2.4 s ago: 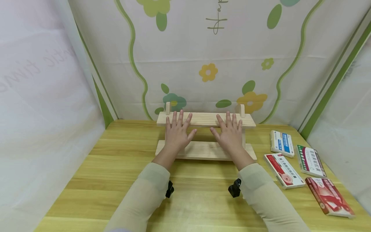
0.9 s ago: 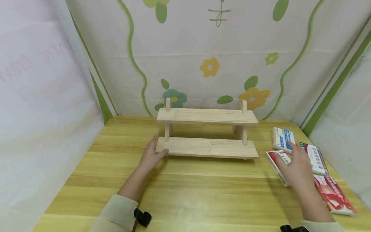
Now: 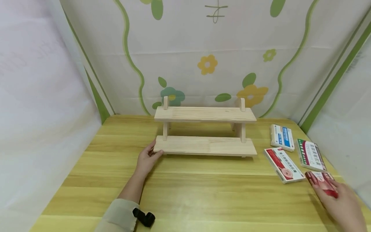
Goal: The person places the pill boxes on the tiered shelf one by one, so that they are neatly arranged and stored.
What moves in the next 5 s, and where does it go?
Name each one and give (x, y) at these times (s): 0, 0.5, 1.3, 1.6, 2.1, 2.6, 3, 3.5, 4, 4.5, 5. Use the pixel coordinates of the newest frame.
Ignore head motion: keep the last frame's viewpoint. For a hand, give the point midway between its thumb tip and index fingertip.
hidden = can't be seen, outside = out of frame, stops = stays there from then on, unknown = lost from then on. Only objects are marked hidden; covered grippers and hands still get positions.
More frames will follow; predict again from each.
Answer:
red pill box: (329, 189) (328, 189) (304, 153) (285, 138) (248, 119) (222, 112) (205, 112) (192, 113) (191, 113) (187, 111) (186, 111)
right hand: (328, 185) (332, 194) (310, 155) (290, 140) (251, 122) (224, 115) (207, 115) (195, 117) (197, 117) (196, 114) (194, 112)

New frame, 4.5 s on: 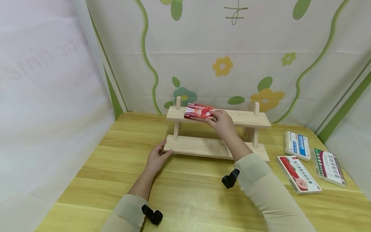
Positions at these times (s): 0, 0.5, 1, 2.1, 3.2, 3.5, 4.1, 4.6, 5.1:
white and red pill box: (299, 174) (299, 174) (299, 174) (299, 174) (297, 174) (297, 174) (299, 167) (295, 150) (291, 140)
right hand: (208, 116) (207, 114) (219, 116) (277, 145) (308, 177) (304, 181) (307, 174) (303, 158) (298, 148)

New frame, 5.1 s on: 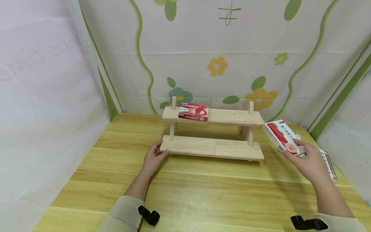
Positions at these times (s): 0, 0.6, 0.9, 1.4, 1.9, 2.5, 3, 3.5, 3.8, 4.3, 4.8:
white and red pill box: (284, 138) (285, 133) (277, 128) (260, 121) (241, 120) (232, 119) (231, 117) stops
right hand: (292, 145) (293, 140) (285, 136) (267, 128) (248, 127) (240, 126) (243, 123) (243, 119) (243, 118) (252, 117) (279, 129)

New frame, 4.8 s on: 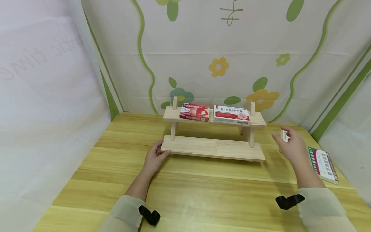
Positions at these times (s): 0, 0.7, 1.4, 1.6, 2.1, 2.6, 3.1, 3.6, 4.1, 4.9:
white, green and magenta pill box: (323, 165) (323, 165) (321, 162) (321, 162) (323, 155) (314, 141) (297, 127) (274, 120) (245, 119) (208, 132)
right hand: (280, 130) (316, 155) (324, 169) (324, 169) (327, 163) (320, 149) (302, 136) (278, 129) (250, 129) (215, 143)

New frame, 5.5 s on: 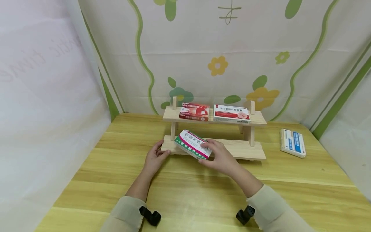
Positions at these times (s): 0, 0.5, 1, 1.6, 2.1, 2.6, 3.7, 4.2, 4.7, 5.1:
right hand: (200, 154) (200, 158) (202, 153) (204, 149) (212, 147) (240, 143) (297, 146) (296, 149) stops

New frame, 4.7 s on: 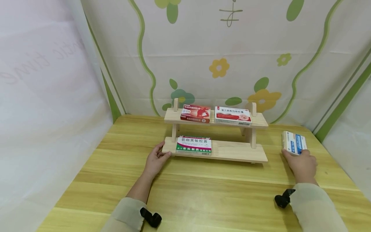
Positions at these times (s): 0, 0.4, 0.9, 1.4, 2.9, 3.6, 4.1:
white and blue pill box: (294, 144) (294, 144) (297, 145) (299, 144) (258, 152) (236, 157) (234, 155)
right hand: (299, 152) (299, 152) (303, 153) (307, 154) (269, 165) (249, 167) (247, 165)

